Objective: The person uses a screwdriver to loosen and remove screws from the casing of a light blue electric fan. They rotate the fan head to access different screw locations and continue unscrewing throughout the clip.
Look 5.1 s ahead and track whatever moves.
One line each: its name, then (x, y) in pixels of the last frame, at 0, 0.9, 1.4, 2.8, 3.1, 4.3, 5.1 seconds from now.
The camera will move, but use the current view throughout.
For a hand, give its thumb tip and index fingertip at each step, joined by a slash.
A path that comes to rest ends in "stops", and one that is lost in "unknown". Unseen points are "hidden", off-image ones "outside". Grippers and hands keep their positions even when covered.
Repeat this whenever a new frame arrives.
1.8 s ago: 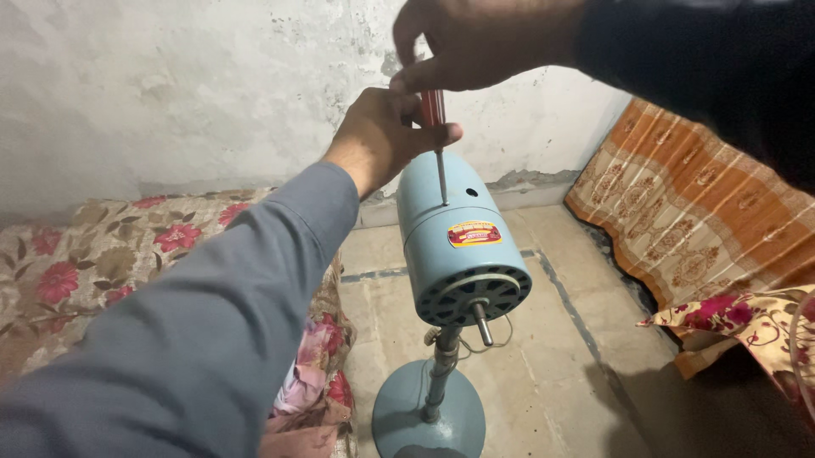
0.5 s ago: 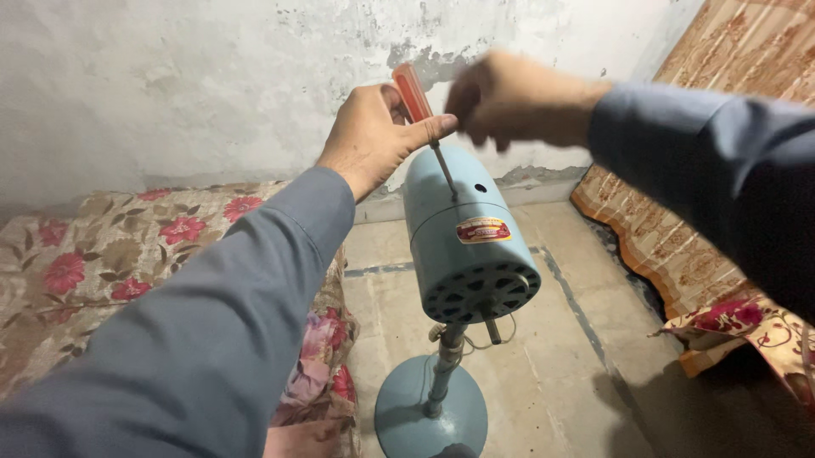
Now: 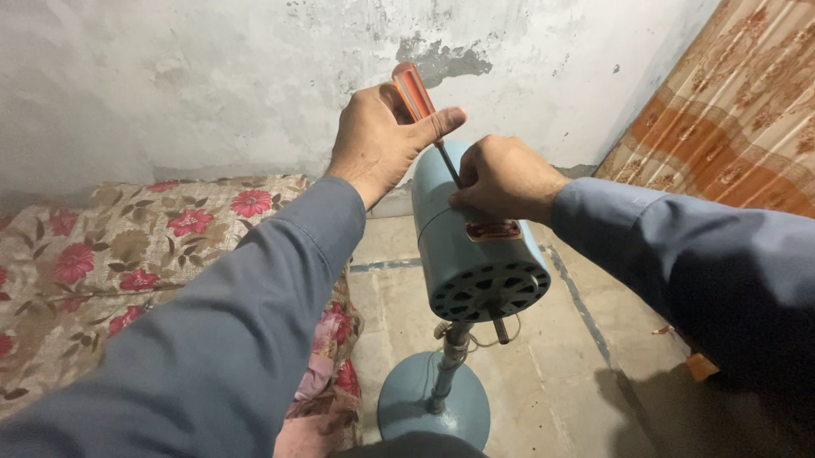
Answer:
orange-handled screwdriver: (432, 127) (350, 192) (340, 216) (516, 301) (500, 368) (489, 365) (499, 360)
light blue pedestal fan head: (476, 242) (476, 242) (441, 233) (446, 238) (453, 244) stops
left hand: (463, 117)/(422, 123) (351, 151)/(354, 171) (327, 169)/(341, 195) (475, 278)/(484, 309) (433, 242)/(401, 207) (461, 248)/(402, 216) (464, 251)/(403, 212)
right hand: (460, 203)/(473, 193) (452, 166)/(452, 147) (459, 287)/(470, 188) (530, 358)/(523, 329) (511, 389)/(493, 390) (498, 373)/(484, 384) (516, 360)/(490, 366)

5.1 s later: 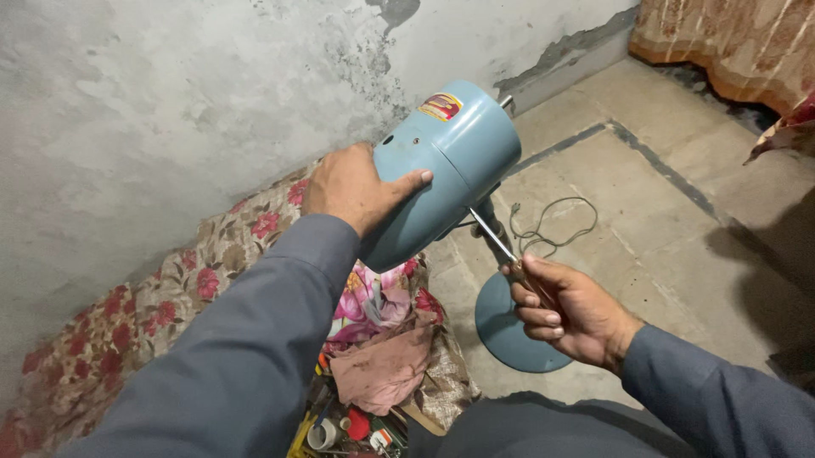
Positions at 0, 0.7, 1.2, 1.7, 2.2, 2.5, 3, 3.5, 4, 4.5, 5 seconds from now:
orange-handled screwdriver: (514, 263) (515, 250) (518, 259) (507, 264) (512, 262) (511, 264) (507, 266) (516, 259) (535, 265) stops
light blue pedestal fan head: (429, 176) (430, 173) (429, 169) (426, 168) (419, 162) stops
left hand: (429, 179)/(371, 168) (430, 180)/(371, 168) (430, 180)/(374, 169) (418, 186)/(371, 158) (483, 250)/(481, 256) (495, 230)/(489, 244) (486, 236)/(499, 236) (479, 216)/(478, 228) (461, 208)/(458, 223) (438, 218)/(451, 216) (435, 219)/(437, 229)
right hand: (530, 258)/(508, 272) (517, 272)/(521, 246) (514, 267)/(514, 274) (518, 280)/(504, 261) (511, 282)/(514, 262) (506, 283)/(511, 257) (525, 297)/(518, 285) (507, 281)/(513, 276) (529, 279)/(533, 285) (536, 279)/(539, 283) (539, 283)/(541, 286)

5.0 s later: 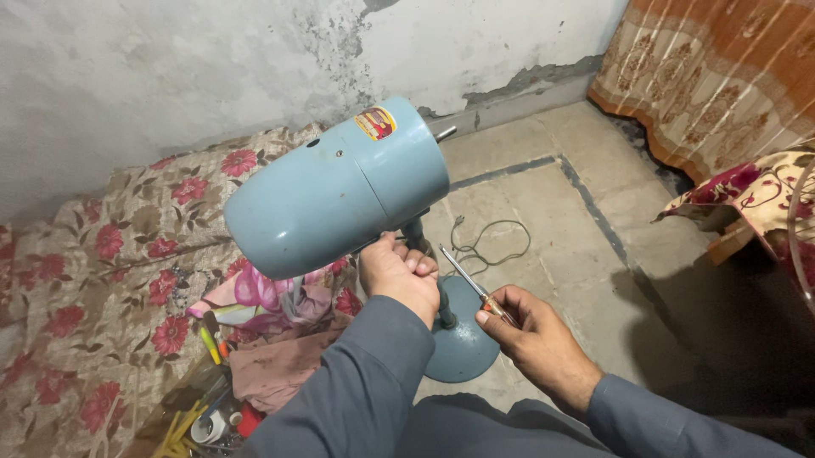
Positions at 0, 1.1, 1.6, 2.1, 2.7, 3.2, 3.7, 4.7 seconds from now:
orange-handled screwdriver: (484, 298) (488, 292) (487, 286) (499, 263) (419, 251) (441, 219) (469, 204) (455, 195)
light blue pedestal fan head: (339, 188) (339, 188) (339, 188) (339, 188) (367, 186) (370, 209) (391, 220) (388, 214)
left hand: (390, 230)/(390, 242) (389, 239)/(392, 244) (383, 246)/(389, 251) (357, 227)/(362, 259) (338, 147)/(326, 173) (353, 161)/(374, 210) (362, 193)/(390, 242) (363, 194)/(383, 238)
right hand: (480, 316)/(481, 318) (479, 308)/(483, 310) (481, 298)/(486, 308) (464, 257)/(466, 271) (376, 223)/(384, 234) (395, 200)/(407, 241) (416, 185)/(450, 210) (399, 187)/(425, 213)

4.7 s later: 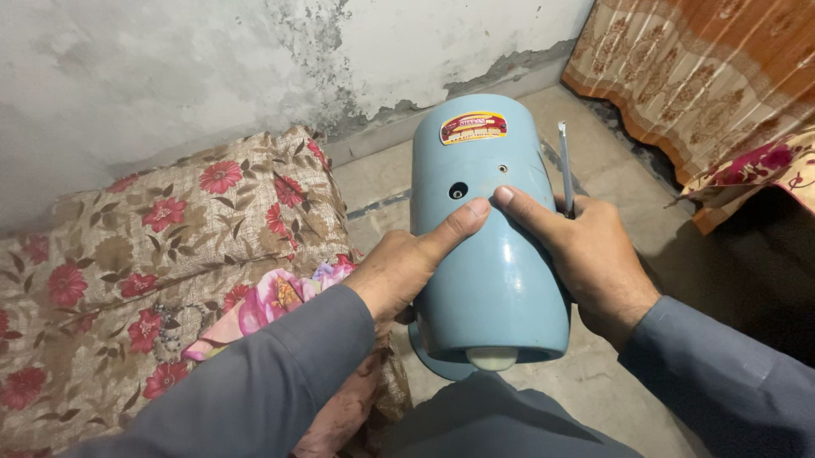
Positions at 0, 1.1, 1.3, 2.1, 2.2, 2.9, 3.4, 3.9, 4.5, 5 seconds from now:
orange-handled screwdriver: (569, 201) (608, 222) (629, 242) (655, 220) (669, 216) (724, 254) (588, 123) (593, 236) (465, 293) (545, 313)
light blue pedestal fan head: (488, 229) (486, 243) (484, 246) (489, 220) (489, 220) (489, 220) (473, 232) (449, 163) (498, 155) (501, 171)
small metal screw: hidden hidden hidden (557, 208) (578, 210) hidden hidden hidden hidden hidden
left hand: (477, 211)/(456, 253) (480, 221)/(449, 269) (492, 231)/(454, 254) (524, 109)/(601, 145) (539, 115)/(623, 150) (535, 222)/(491, 219) (513, 327)/(410, 267) (343, 112)/(329, 133) (486, 94)/(458, 48) (541, 127)/(515, 78)
right hand: (508, 197)/(515, 222) (594, 212)/(565, 243) (611, 215)/(608, 259) (674, 171)/(609, 176) (690, 171)/(641, 181) (701, 202)/(694, 233) (570, 125)/(547, 114) (558, 251)/(539, 237) (437, 344)/(430, 227) (518, 324)/(498, 308)

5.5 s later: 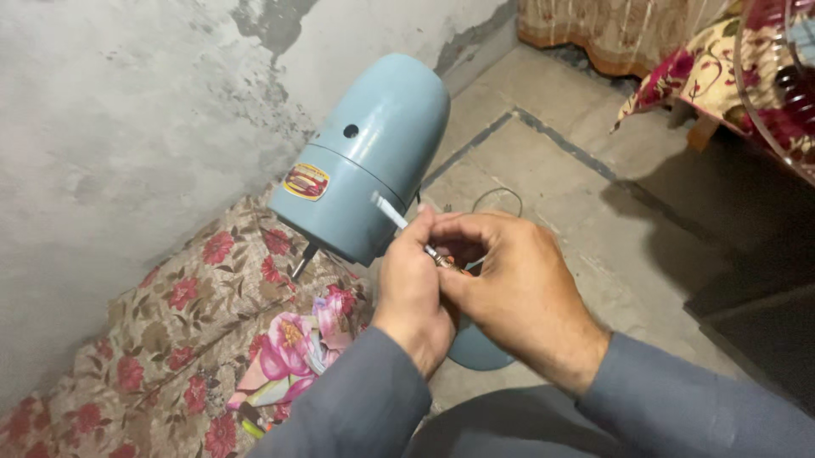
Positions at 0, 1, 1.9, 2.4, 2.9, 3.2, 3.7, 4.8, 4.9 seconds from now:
orange-handled screwdriver: (436, 256) (407, 276) (334, 140) (309, 99) (323, 82) (325, 81) (329, 79) (336, 79) (336, 79)
light blue pedestal fan head: (365, 155) (365, 155) (373, 168) (354, 142) (365, 138) (366, 135) (369, 136) stops
left hand: (420, 206)/(455, 220) (426, 216)/(454, 229) (394, 187)/(314, 174) (364, 147)/(285, 146) (375, 126)/(296, 121) (376, 127)/(302, 126) (381, 125)/(307, 126) (388, 126)/(314, 125) (389, 125)/(313, 123)
right hand: (441, 270)/(434, 234) (506, 216)/(507, 216) (469, 240)/(465, 232) (436, 206)/(437, 202) (422, 172)/(420, 169) (410, 170)/(412, 166) (410, 171)/(407, 172) (412, 166)/(410, 165) (412, 166)/(411, 166)

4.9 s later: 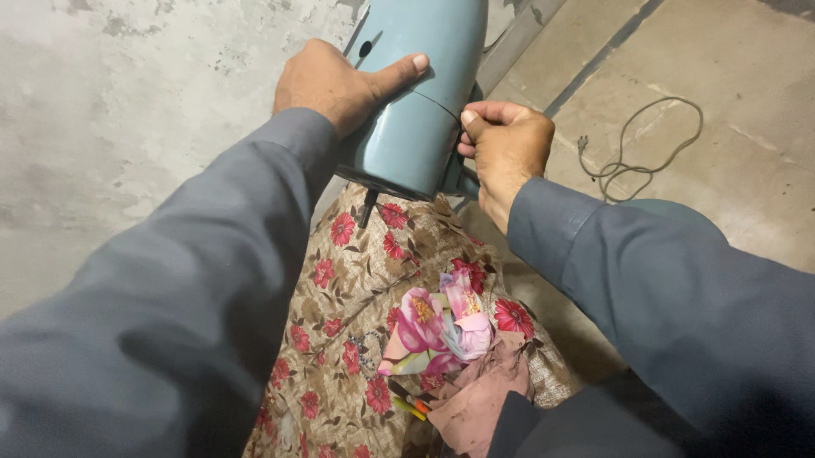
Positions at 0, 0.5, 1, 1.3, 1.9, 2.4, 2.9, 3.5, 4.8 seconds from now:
right hand: (465, 112)/(465, 112) (465, 111)/(464, 117) (469, 115)/(467, 114) (472, 115)/(473, 108) (471, 116)/(472, 115) (470, 114)/(468, 114) (470, 110)/(467, 118) (471, 109)/(468, 117) (471, 108)/(475, 130)

